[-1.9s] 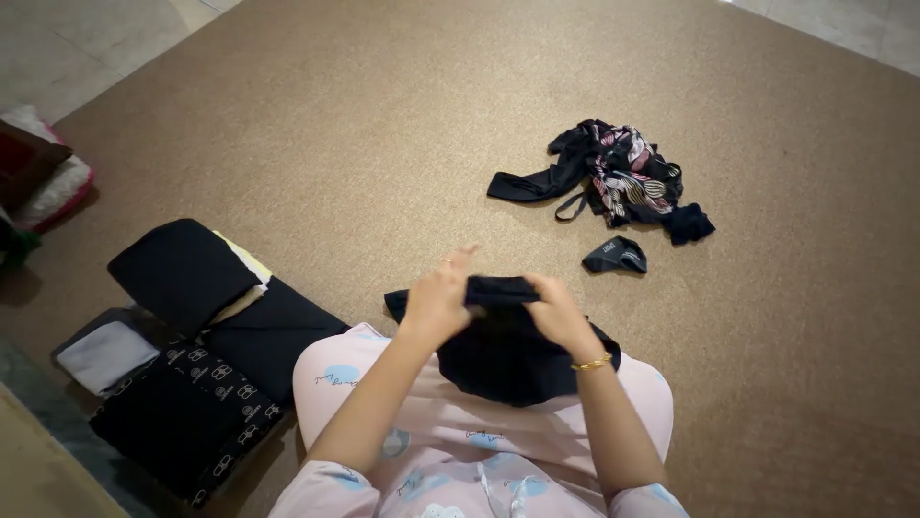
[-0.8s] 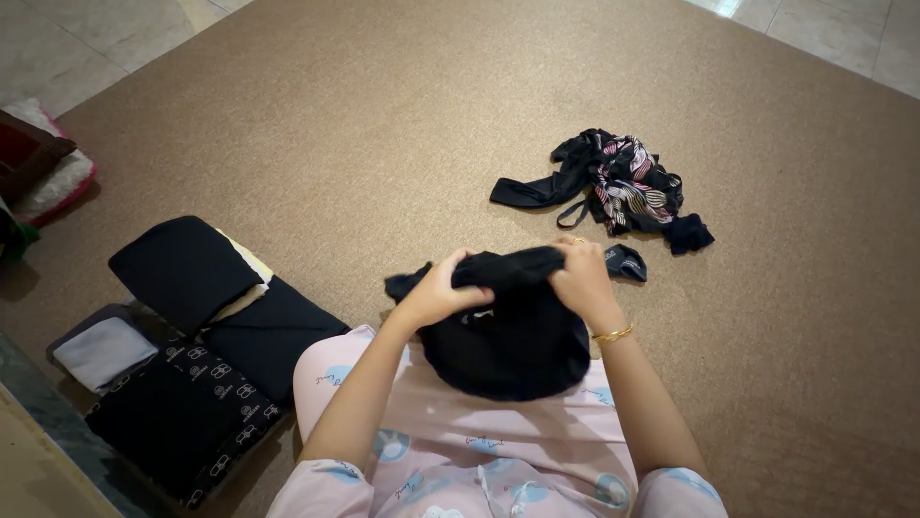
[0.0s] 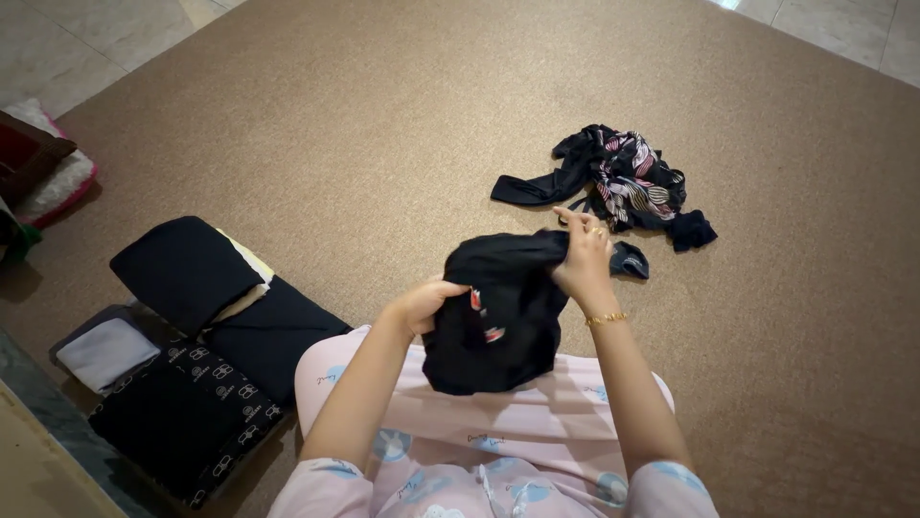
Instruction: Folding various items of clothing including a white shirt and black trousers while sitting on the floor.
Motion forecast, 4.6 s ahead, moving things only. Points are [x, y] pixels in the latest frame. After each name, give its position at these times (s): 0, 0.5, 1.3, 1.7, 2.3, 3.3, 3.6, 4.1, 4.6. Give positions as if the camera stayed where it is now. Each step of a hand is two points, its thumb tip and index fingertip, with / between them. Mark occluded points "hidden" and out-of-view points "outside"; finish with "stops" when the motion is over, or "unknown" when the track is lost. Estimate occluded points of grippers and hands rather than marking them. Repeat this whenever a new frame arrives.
black T-shirt with red and white logo: [496, 312] [459, 287] [471, 304] [509, 278] [536, 295] [526, 303] [532, 307] [523, 304] [502, 297]
left hand: [467, 288]/[480, 288] [405, 239]/[432, 225] [428, 270]/[448, 260] [363, 216]/[350, 210] [507, 303]/[517, 288] [457, 296]/[453, 289] [476, 315]/[458, 307] [435, 297]/[429, 258] [445, 300]/[442, 286]
right hand: [557, 256]/[553, 216] [511, 348]/[512, 337] [563, 278]/[555, 267] [679, 243]/[669, 248] [586, 282]/[578, 229] [594, 300]/[586, 277] [650, 294]/[605, 276] [645, 316]/[607, 289] [575, 292]/[582, 267]

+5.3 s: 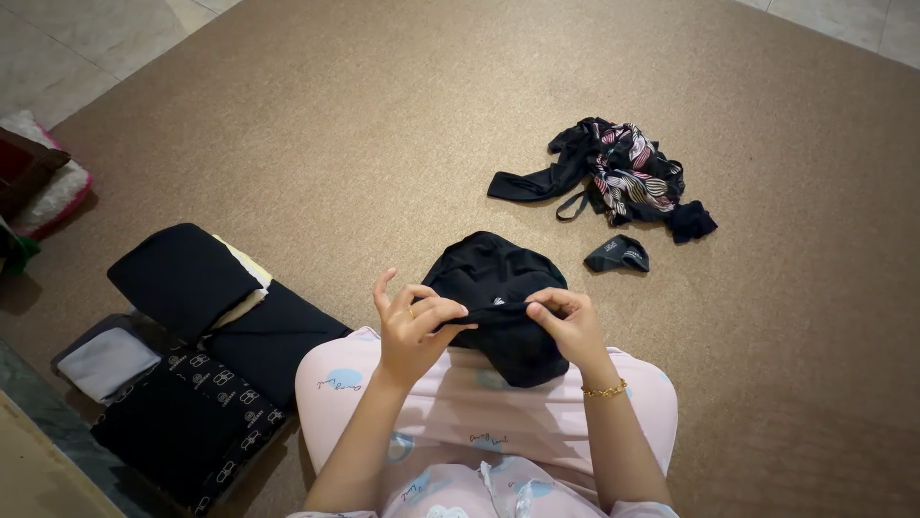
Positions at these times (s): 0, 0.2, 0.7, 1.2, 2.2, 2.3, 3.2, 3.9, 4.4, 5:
left hand: [473, 321]/[460, 315] [456, 324]/[451, 326] [495, 359]/[488, 341] [503, 377]/[502, 383] [457, 325]/[449, 326] [427, 322]/[442, 315] [467, 299]/[466, 296] [505, 324]/[494, 311] [438, 266]/[451, 260] [465, 319]/[471, 296]
right hand: [530, 308]/[529, 306] [568, 276]/[560, 282] [520, 304]/[519, 311] [515, 297]/[521, 296] [537, 295]/[538, 294] [508, 337]/[521, 306] [534, 284]/[525, 283] [559, 251]/[560, 239] [550, 290]/[538, 291] [477, 321]/[480, 299]

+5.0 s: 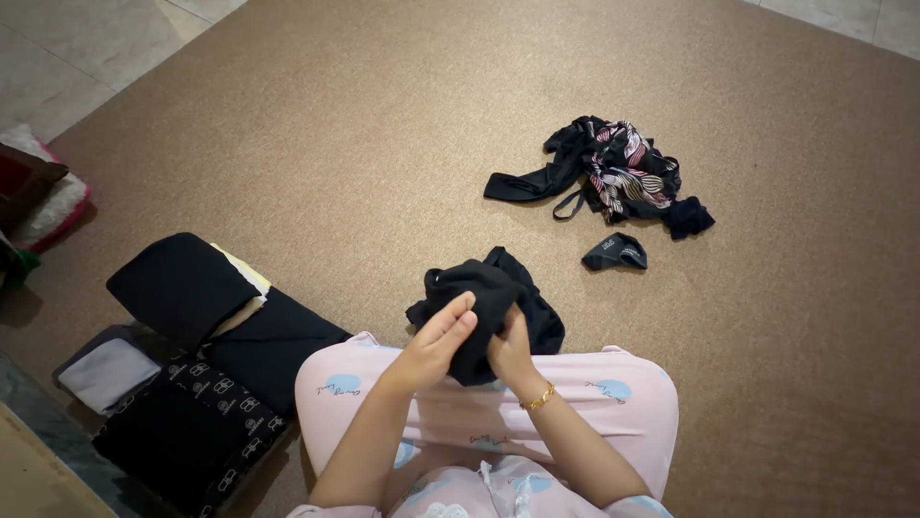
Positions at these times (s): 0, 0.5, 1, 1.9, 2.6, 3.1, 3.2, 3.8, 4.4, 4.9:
black T-shirt with red and white logo: [486, 305] [490, 317] [454, 302] [442, 328] [452, 311] [449, 321] [444, 323] [437, 337] [490, 316] [490, 366]
left hand: [464, 320]/[470, 297] [444, 310]/[448, 288] [335, 272]/[350, 257] [351, 337]/[324, 320] [465, 340]/[456, 318] [389, 342]/[403, 331] [372, 348]/[386, 338] [346, 418]/[360, 385] [290, 350]/[276, 345] [336, 409]/[356, 373]
right hand: [477, 321]/[479, 299] [477, 328]/[475, 321] [648, 352]/[670, 329] [491, 344]/[497, 332] [499, 327]/[511, 325] [481, 363]/[485, 352] [504, 343]/[503, 335] [525, 313]/[542, 304] [709, 341]/[695, 305] [613, 371]/[631, 381]

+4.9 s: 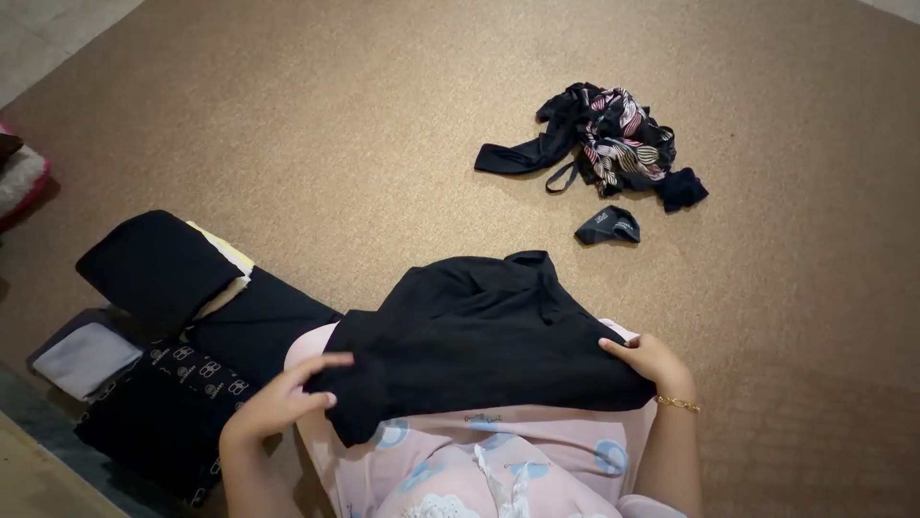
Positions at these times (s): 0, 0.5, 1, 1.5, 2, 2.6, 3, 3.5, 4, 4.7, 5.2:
black T-shirt with red and white logo: [482, 345] [488, 338] [476, 341] [522, 311] [501, 141] [463, 190] [458, 225] [472, 233] [477, 233] [474, 233] [475, 252]
dark gray sock: hidden hidden hidden hidden [458, 314] [458, 314] [458, 314] [463, 333] [637, 240] stops
left hand: [327, 394]/[346, 357] [306, 345]/[303, 329] [179, 359]/[224, 357] [201, 313]/[199, 269] [194, 46]/[180, 21] [252, 255]/[259, 252] [318, 323]/[313, 315] [400, 292]/[382, 268] [373, 294]/[338, 272] [330, 310]/[321, 311] [307, 329]/[288, 315]
right hand: [604, 345]/[622, 355] [631, 308]/[631, 326] [683, 310]/[674, 318] [912, 280]/[859, 271] [792, 37]/[764, 20] [642, 250]/[633, 255] [572, 294]/[582, 286] [465, 354]/[460, 347] [630, 287]/[652, 278] [607, 291]/[615, 292] [630, 318]/[627, 316]

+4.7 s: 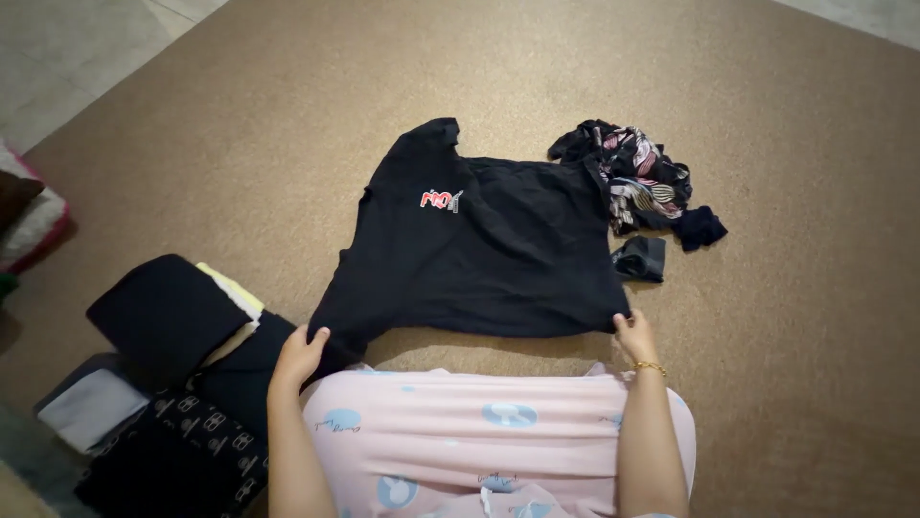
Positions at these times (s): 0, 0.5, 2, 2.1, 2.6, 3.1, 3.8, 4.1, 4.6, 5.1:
black T-shirt with red and white logo: [477, 253] [476, 275] [477, 266] [481, 270] [484, 245] [455, 272] [507, 320] [520, 333] [507, 319] [474, 313]
left hand: [331, 332]/[322, 332] [306, 353]/[288, 338] [359, 256]/[341, 233] [358, 291]/[347, 286] [310, 258]/[311, 252] [258, 203]/[232, 200] [253, 294]/[250, 270] [260, 287]/[250, 250] [174, 269]/[170, 241] [216, 222]/[160, 184]
right hand: [614, 313]/[622, 313] [636, 345]/[633, 341] [617, 289]/[626, 304] [607, 295]/[618, 296] [645, 270]/[649, 270] [668, 290]/[653, 246] [777, 299]/[804, 274] [807, 287]/[833, 278] [834, 299]/[880, 287] [749, 232]/[809, 188]

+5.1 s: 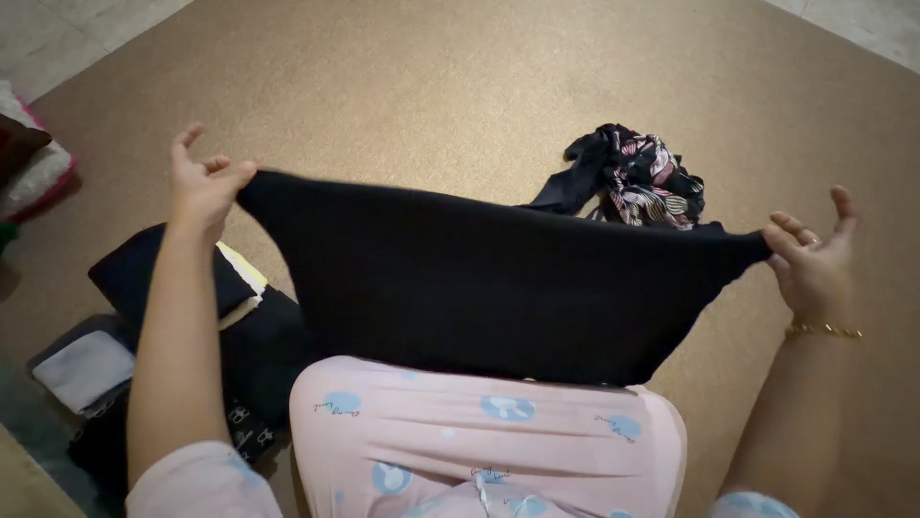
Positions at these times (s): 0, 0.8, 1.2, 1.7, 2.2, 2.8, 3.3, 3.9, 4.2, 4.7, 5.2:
black T-shirt with red and white logo: [496, 285] [475, 223] [470, 257] [470, 271] [465, 263] [467, 272] [472, 273] [475, 258] [477, 264] [470, 280] [475, 272]
left hand: [252, 171]/[200, 127] [298, 256]/[304, 243] [322, 307]/[330, 308] [331, 319]/[323, 305] [422, 317]/[393, 257] [423, 320]/[394, 256] [423, 321]/[394, 257] [421, 307]/[394, 254] [360, 262]/[348, 249] [347, 255]/[342, 256] [366, 262]/[346, 252]
right hand: [770, 233]/[834, 195] [650, 275]/[661, 254] [611, 329]/[608, 317] [622, 317]/[619, 305] [597, 251]/[600, 239] [599, 208]/[609, 205] [626, 195]/[630, 207] [568, 290]/[572, 284] [599, 299]/[599, 295] [615, 305]/[613, 303] [523, 268]/[521, 257]

